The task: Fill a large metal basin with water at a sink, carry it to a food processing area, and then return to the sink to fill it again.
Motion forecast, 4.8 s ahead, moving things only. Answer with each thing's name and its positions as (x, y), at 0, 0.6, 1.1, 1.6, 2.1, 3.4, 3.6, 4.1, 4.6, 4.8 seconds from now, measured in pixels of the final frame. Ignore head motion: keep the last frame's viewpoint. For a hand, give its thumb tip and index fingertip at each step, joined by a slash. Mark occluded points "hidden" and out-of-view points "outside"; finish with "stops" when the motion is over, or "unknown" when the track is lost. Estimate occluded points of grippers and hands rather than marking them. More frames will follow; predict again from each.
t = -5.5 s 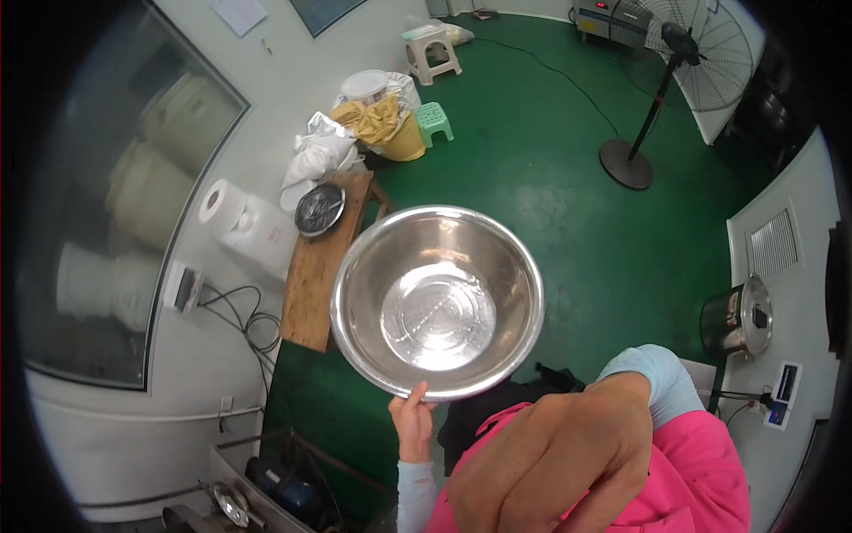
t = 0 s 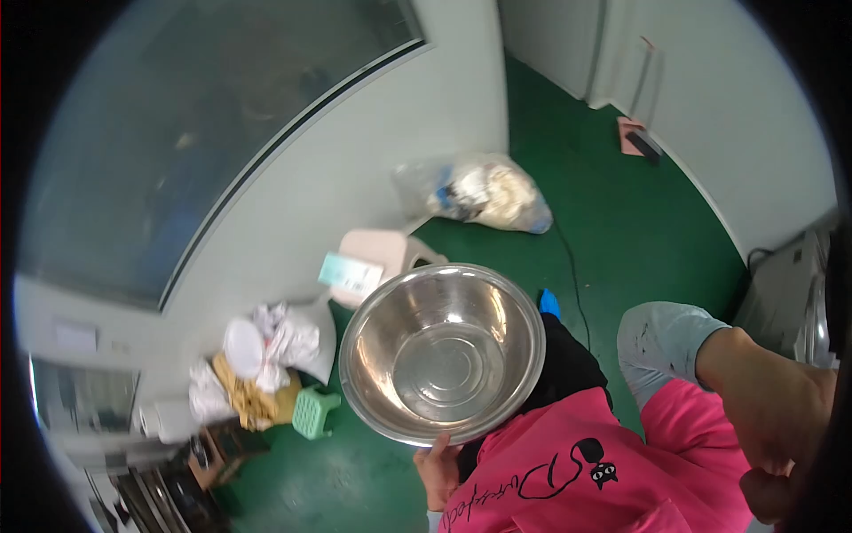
large stainless steel basin: (442, 354) (584, 142) (568, 55) (504, 24) outside outside outside outside stops
left hand: (444, 434)/(441, 426) (557, 172)/(555, 174) (552, 67)/(553, 71) (509, 33)/(507, 36) outside outside outside outside outside outside

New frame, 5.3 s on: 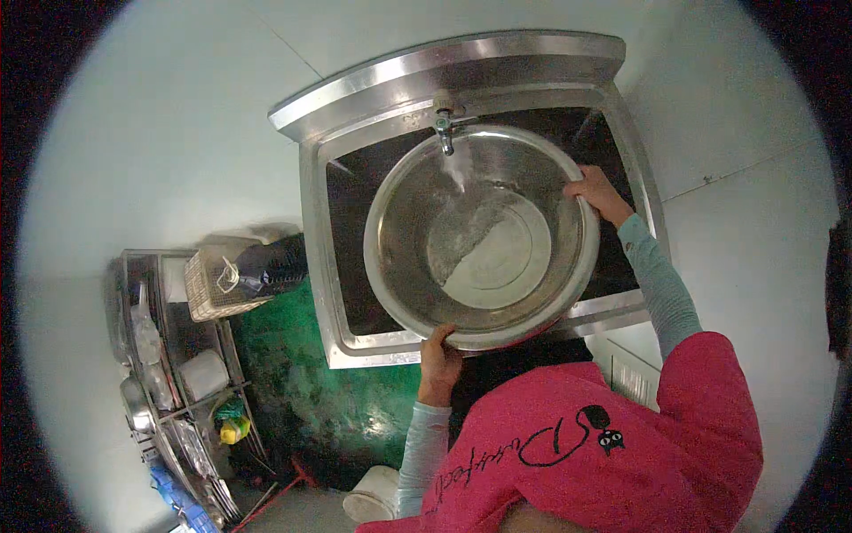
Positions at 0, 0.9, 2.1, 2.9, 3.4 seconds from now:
large stainless steel basin: (482, 237) (479, 239) (467, 220) stops
left hand: (449, 326)/(450, 316) (456, 337)/(449, 320) (444, 302)/(441, 294) (450, 297)/(452, 293) (458, 294)/(455, 292)
right hand: (566, 190)/(564, 180) (566, 195)/(570, 184) (521, 121)/(524, 104) (485, 118)/(492, 118) (488, 115)/(494, 115)

